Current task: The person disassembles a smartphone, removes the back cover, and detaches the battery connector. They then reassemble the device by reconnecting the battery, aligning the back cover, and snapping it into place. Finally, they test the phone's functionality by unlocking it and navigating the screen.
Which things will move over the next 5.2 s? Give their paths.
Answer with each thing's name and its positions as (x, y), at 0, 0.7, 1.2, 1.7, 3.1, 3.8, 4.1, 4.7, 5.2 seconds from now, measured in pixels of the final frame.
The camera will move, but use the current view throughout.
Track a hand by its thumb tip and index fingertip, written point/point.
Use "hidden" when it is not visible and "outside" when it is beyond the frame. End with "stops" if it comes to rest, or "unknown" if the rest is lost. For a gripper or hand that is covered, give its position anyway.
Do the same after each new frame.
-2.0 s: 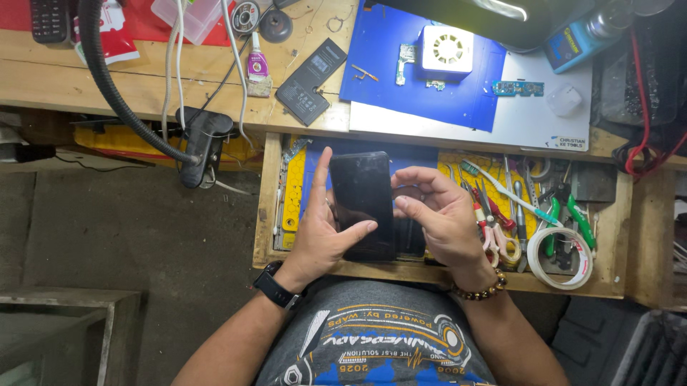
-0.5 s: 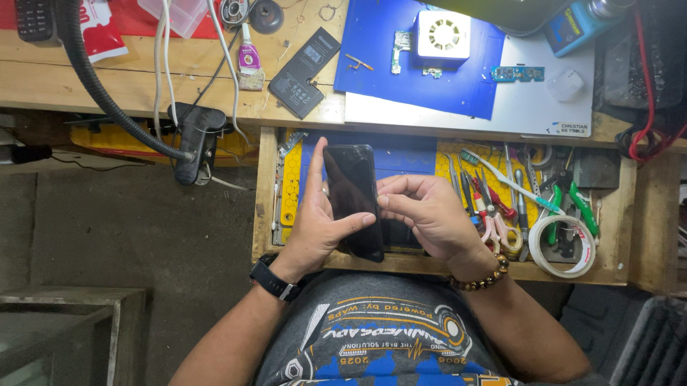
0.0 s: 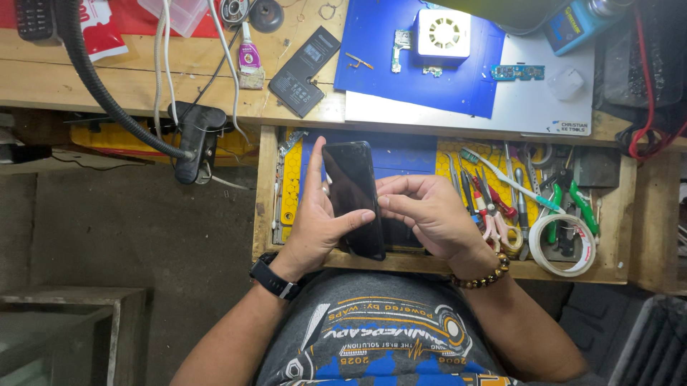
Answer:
right hand: (386, 199)/(377, 198) (383, 193)/(375, 194) (379, 186)/(368, 187) (378, 187)/(370, 188) (379, 186)/(372, 188) (377, 189)/(366, 187) stops

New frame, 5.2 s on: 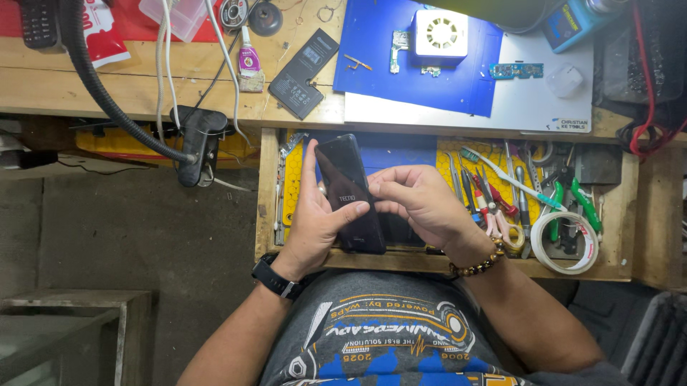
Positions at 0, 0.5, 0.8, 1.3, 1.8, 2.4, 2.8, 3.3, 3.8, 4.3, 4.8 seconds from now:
black Tecno smartphone: (350, 194) (342, 187) (338, 184) (339, 188) (344, 188) (347, 188) (347, 188) (341, 185) (343, 186) (349, 187) (350, 188)
left hand: (362, 206)/(315, 140) (353, 197)/(305, 141) (351, 193)/(298, 139) (355, 200)/(300, 142) (360, 200)/(307, 139) (360, 200)/(308, 139) (360, 201)/(308, 139) (356, 197)/(301, 140) (325, 184)/(299, 141) (331, 188)/(307, 140) (330, 189)/(310, 142)
right hand: (378, 185)/(368, 188) (386, 201)/(376, 199) (381, 233)/(370, 220) (383, 241)/(371, 224) (384, 244)/(372, 226) (384, 246)/(373, 225) (388, 245)/(375, 226) (387, 242)/(377, 219) (391, 235)/(381, 214) (393, 239)/(382, 218) (392, 240)/(382, 220)

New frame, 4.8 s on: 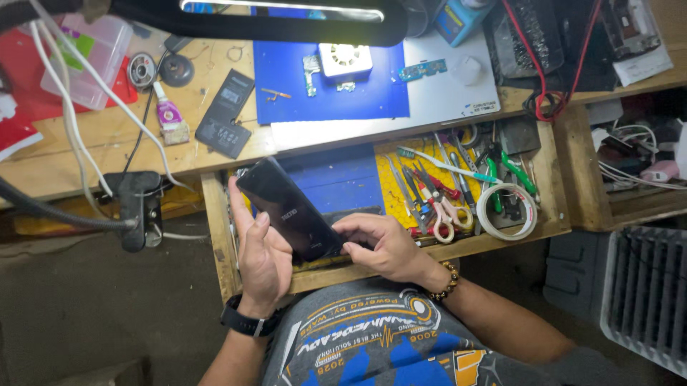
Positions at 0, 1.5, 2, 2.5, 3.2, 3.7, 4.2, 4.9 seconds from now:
left hand: (264, 217)/(237, 176) (256, 224)/(230, 177) (255, 225)/(229, 178) (252, 223)/(229, 177) (258, 217)/(237, 171) (262, 217)/(239, 171) (254, 216)/(233, 171) (245, 216)/(231, 174)
right hand: (345, 248)/(331, 231) (297, 208)/(292, 180) (296, 207)/(292, 186) (299, 204)/(294, 182) (303, 200)/(298, 179) (304, 198)/(299, 176) (303, 200)/(296, 177) (302, 200)/(294, 174)

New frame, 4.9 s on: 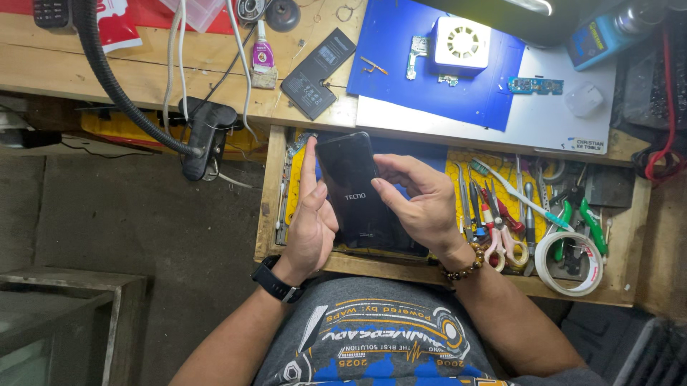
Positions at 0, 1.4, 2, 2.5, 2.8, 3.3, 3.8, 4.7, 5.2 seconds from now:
black Tecno smartphone: (354, 191) (333, 185) (296, 196) (289, 179) (291, 179) (303, 181) (323, 186) (325, 191) (327, 204)
dark phone back cover: (397, 233) (397, 233) (397, 233) (382, 223) (384, 203) (387, 185) (395, 186) stops
left hand: (323, 184)/(315, 137) (326, 193)/(294, 133) (266, 183)/(301, 128) (253, 175)/(312, 135) (251, 166)/(316, 140) (265, 168)/(323, 139) (281, 163)/(343, 156) (284, 164)/(344, 158) (292, 180)/(349, 175)
right hand: (375, 186)/(376, 157) (410, 159)/(411, 135) (416, 246)/(422, 211) (408, 254)/(417, 207) (414, 236)/(425, 193) (417, 219)/(425, 186) (390, 234)/(393, 218) (386, 240)/(389, 226) (392, 236)/(397, 227)

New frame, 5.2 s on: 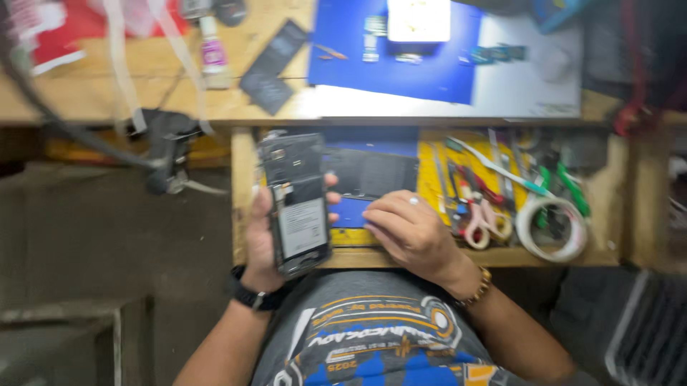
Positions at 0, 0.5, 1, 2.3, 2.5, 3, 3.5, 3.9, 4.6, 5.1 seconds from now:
black hollow phone midframe: hidden hidden hidden outside outside outside outside outside (390, 189) (378, 185)
left hand: (255, 185)/(316, 171) (265, 199)/(311, 174) (262, 193)/(305, 170) (262, 192)/(303, 170) (264, 192)/(305, 169) (263, 194)/(305, 169) (268, 193)/(310, 169) (268, 189)/(311, 168) (256, 189)/(315, 174) (249, 185)/(306, 166)
right hand: (368, 228)/(370, 217) (499, 223)/(505, 221) outside outside outside outside outside outside (447, 220)/(416, 212) (435, 213)/(403, 204)

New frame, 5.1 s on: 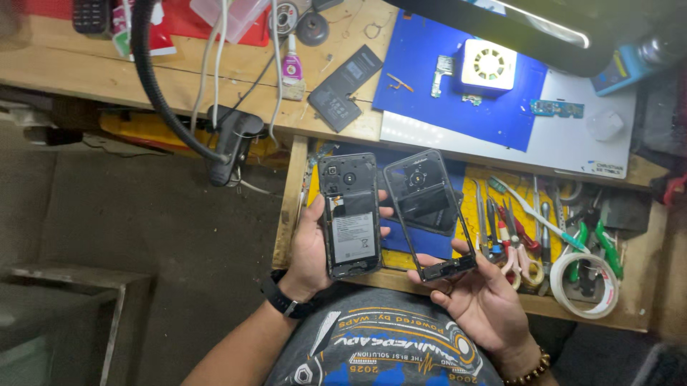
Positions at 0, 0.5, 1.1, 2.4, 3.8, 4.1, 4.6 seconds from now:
black hollow phone midframe: (429, 214) (421, 215) (418, 215) (410, 221) (410, 212) (413, 208) (422, 205)
right hand: (483, 254)/(452, 239) (457, 260)/(429, 261) (448, 263)/(423, 259) (440, 263)/(419, 250) (421, 274)/(426, 237) (428, 273)/(425, 238) (470, 270)/(417, 244)

